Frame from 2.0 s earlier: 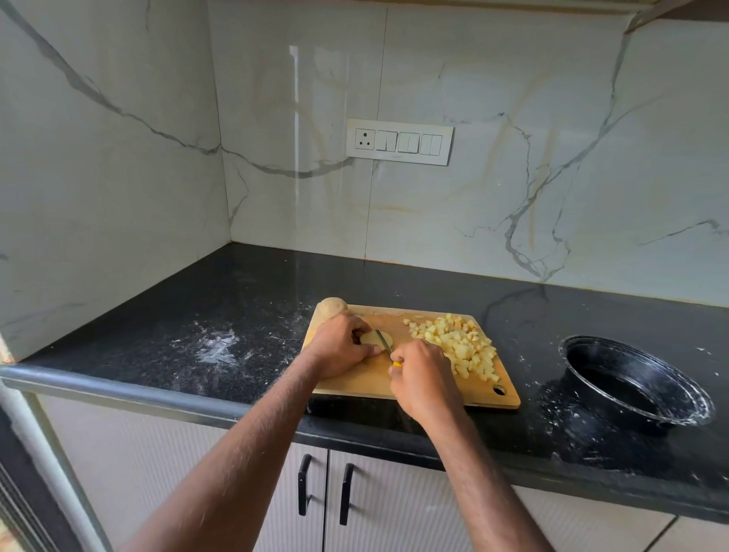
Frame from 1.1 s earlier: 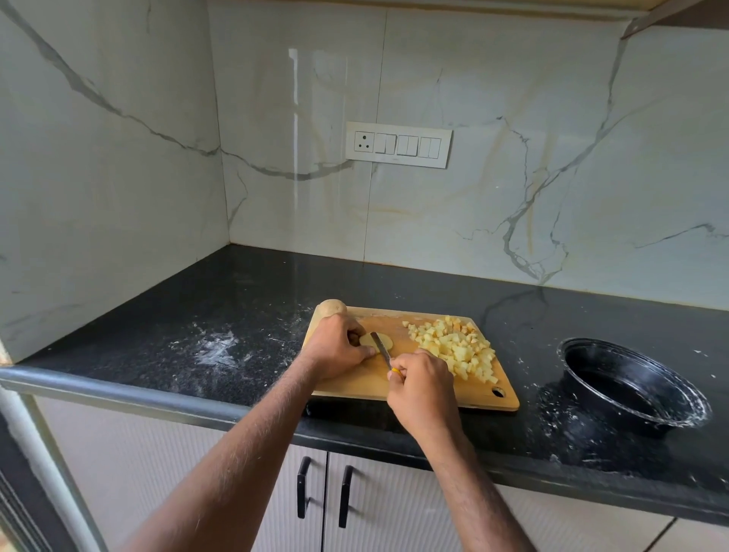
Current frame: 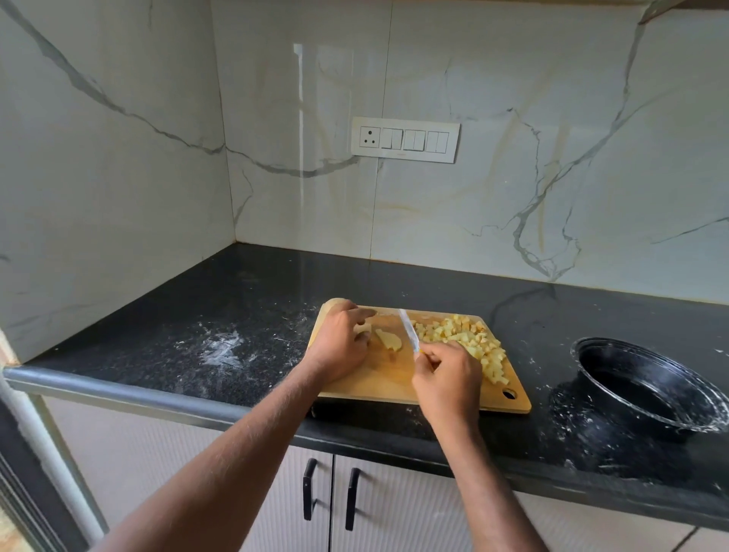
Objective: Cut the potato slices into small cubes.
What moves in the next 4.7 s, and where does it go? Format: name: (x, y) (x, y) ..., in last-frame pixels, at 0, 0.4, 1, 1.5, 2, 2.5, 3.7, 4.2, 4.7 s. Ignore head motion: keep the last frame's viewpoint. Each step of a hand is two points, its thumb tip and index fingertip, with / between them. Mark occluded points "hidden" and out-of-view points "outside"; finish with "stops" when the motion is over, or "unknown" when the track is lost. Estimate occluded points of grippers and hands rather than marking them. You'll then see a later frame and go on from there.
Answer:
small knife with yellow handle: (412, 337) (416, 341) (422, 346) (413, 343) (402, 343) (414, 349) (396, 347) (391, 349) (396, 342)
stack of potato slices: (386, 339) (392, 341) (401, 346) (393, 345) (388, 344) (388, 345) (383, 345) (383, 345) (376, 346)
left hand: (361, 333)/(372, 312) (383, 340)/(401, 331) (401, 350)/(391, 340) (394, 345)/(384, 341) (390, 342)/(386, 338) (390, 343)/(383, 338) (379, 342)/(376, 346) stops
right hand: (419, 357)/(415, 352) (419, 359)/(417, 354) (432, 368)/(425, 369) (419, 353)/(420, 342) (411, 357)/(407, 351) (422, 364)/(418, 358) (405, 362)/(401, 357) (402, 366)/(394, 359) (403, 359)/(400, 354)

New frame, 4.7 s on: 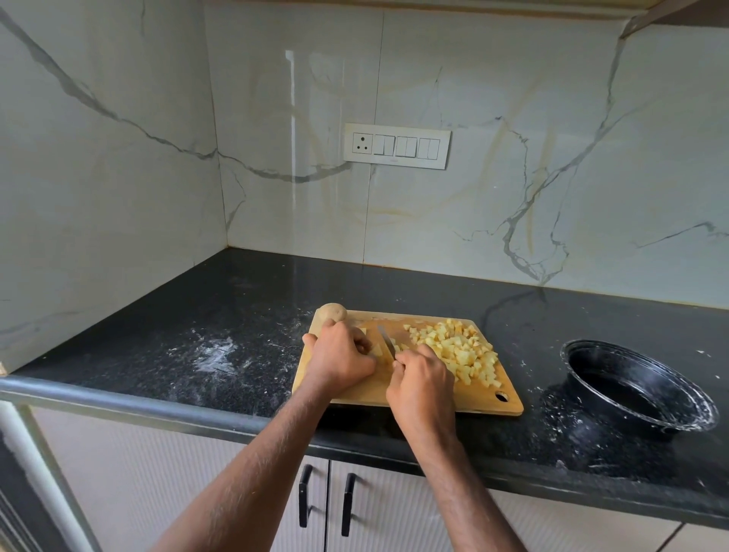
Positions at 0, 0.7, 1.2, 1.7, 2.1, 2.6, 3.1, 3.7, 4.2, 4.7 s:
small knife with yellow handle: (391, 346) (380, 352) (404, 363) (388, 359) (412, 347) (403, 354) (400, 355) (387, 348) (383, 347) (389, 358)
stack of potato slices: (370, 351) (373, 354) (375, 351) (357, 337) (358, 334) (369, 342) (376, 351) stops
left hand: (370, 349)/(370, 349) (370, 347)/(377, 347) (374, 340)/(377, 341) (350, 332)/(356, 323) (353, 346)/(354, 325) (372, 351)/(365, 344) (381, 360)/(369, 351) (382, 356)/(364, 360) (379, 354)/(370, 363) (381, 354)/(375, 351)
right hand: (398, 363)/(395, 359) (389, 365)/(384, 355) (416, 373)/(409, 380) (399, 370)/(396, 376) (424, 360)/(421, 368) (410, 362)/(411, 376) (405, 362)/(407, 357) (393, 353)/(394, 338) (390, 352)/(390, 344) (396, 372)/(393, 360)

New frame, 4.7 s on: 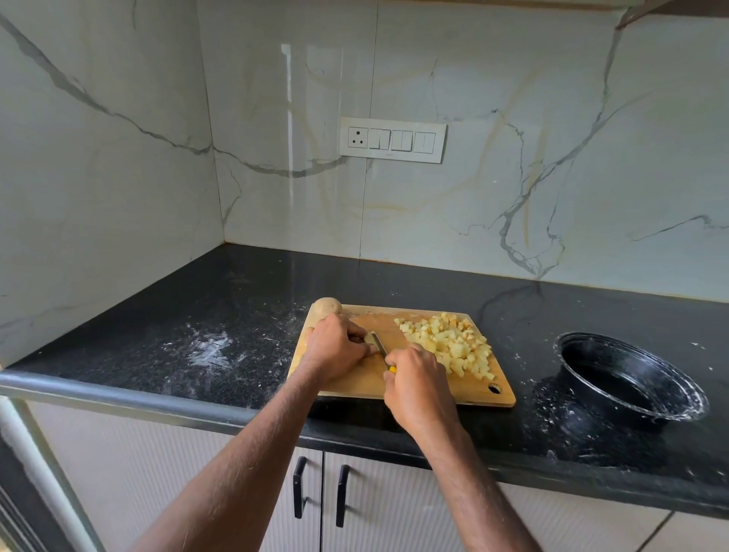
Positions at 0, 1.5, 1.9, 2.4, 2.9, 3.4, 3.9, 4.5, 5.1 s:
small knife with yellow handle: (383, 351) (373, 342) (403, 349) (409, 344) (401, 349) (394, 347) (390, 339) (378, 340) (389, 341)
left hand: (376, 347)/(369, 345) (365, 344)/(367, 340) (367, 341)/(366, 344) (377, 341)/(372, 337) (374, 338)/(368, 332) (373, 333)/(369, 337) (372, 334)/(367, 339) (366, 334)/(367, 342) (363, 339)/(366, 337)
right hand: (390, 365)/(387, 353) (380, 354)/(378, 345) (412, 366)/(409, 355) (415, 361)/(416, 367) (406, 358)/(404, 353) (399, 357)/(401, 344) (395, 349)/(397, 335) (389, 356)/(386, 342) (397, 349)/(397, 339)

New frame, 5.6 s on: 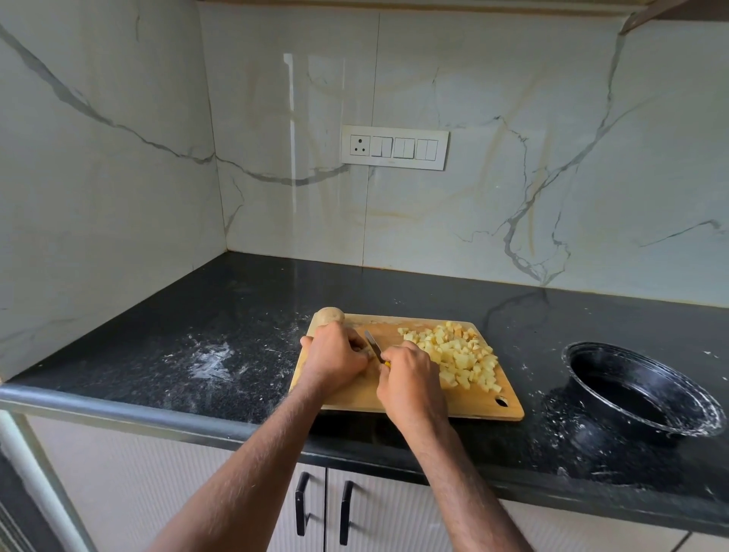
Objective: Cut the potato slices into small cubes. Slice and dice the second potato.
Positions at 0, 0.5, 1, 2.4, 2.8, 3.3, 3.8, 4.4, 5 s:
small knife with yellow handle: (377, 351) (394, 359) (381, 353) (372, 355) (391, 348) (391, 343) (391, 338) (411, 339) (403, 349)
stack of potato slices: (367, 352) (367, 353) (365, 351) (392, 349) hidden hidden hidden hidden hidden
whole brown potato: (328, 319) (328, 319) (328, 319) (328, 319) (328, 319) (328, 319) (329, 318) (359, 323) (374, 341)
left hand: (366, 347)/(369, 348) (369, 348)/(368, 348) (362, 348)/(365, 345) (344, 341)/(354, 334) (352, 346)/(358, 334) (354, 346)/(359, 333) (343, 335)/(346, 323) (374, 340)/(361, 310) (382, 350)/(379, 337)
right hand: (385, 359)/(382, 349) (401, 371)/(398, 363) (389, 364)/(389, 354) (382, 366)/(379, 357) (404, 362)/(402, 354) (409, 337)/(409, 338) (399, 360)/(402, 352) (417, 368)/(418, 361) (412, 362)/(413, 353)

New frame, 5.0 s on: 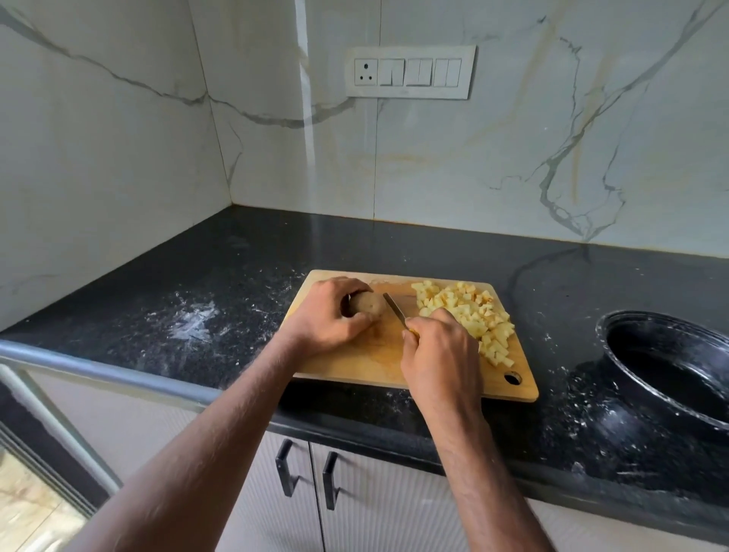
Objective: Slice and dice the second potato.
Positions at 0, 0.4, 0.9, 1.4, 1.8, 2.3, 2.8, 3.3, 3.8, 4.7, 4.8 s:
small knife with yellow handle: (399, 314) (400, 317) (398, 310) (389, 311) (382, 295) (376, 287) (376, 289) (382, 314) (390, 319) (378, 299) (377, 298)
whole brown potato: (364, 305) (363, 308) (367, 307) (365, 302) (367, 299) (365, 295) (366, 299) (365, 300) (355, 293) (363, 295) (363, 295)
left hand: (373, 316)/(373, 300) (380, 326)/(374, 302) (374, 329)/(376, 298) (371, 318)/(365, 287) (371, 318)/(365, 283) (367, 312)/(361, 281) (367, 318)/(363, 283) (368, 315)/(363, 282) (365, 304)/(355, 275) stops
right hand: (408, 330)/(411, 319) (409, 328)/(415, 323) (405, 327)/(409, 312) (395, 333)/(397, 313) (388, 311)/(391, 294) (381, 297)/(383, 285) (381, 306)/(384, 292) (388, 327)/(385, 309) (399, 336)/(397, 323) (381, 315)/(384, 291) (381, 314)/(383, 292)

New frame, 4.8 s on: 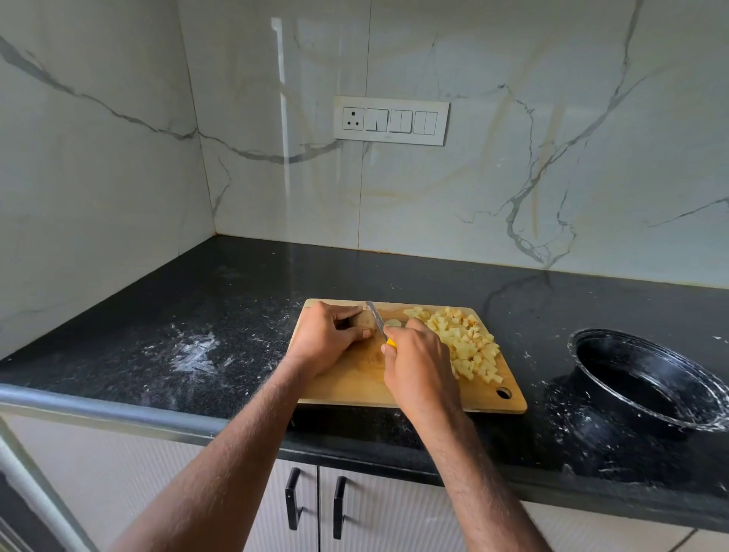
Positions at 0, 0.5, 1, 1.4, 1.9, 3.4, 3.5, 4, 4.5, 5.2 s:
small knife with yellow handle: (380, 323) (364, 305) (377, 326) (376, 326) (381, 333) (377, 320) (378, 320) (381, 328) (375, 327) (383, 344)
right hand: (386, 338)/(385, 318) (372, 320)/(374, 309) (385, 352)/(381, 340) (385, 352)/(382, 343) (392, 353)/(389, 345) (388, 347)/(389, 331) (388, 347)/(389, 331) (392, 343)/(388, 325) (381, 327)/(377, 320) (396, 356)/(389, 343)

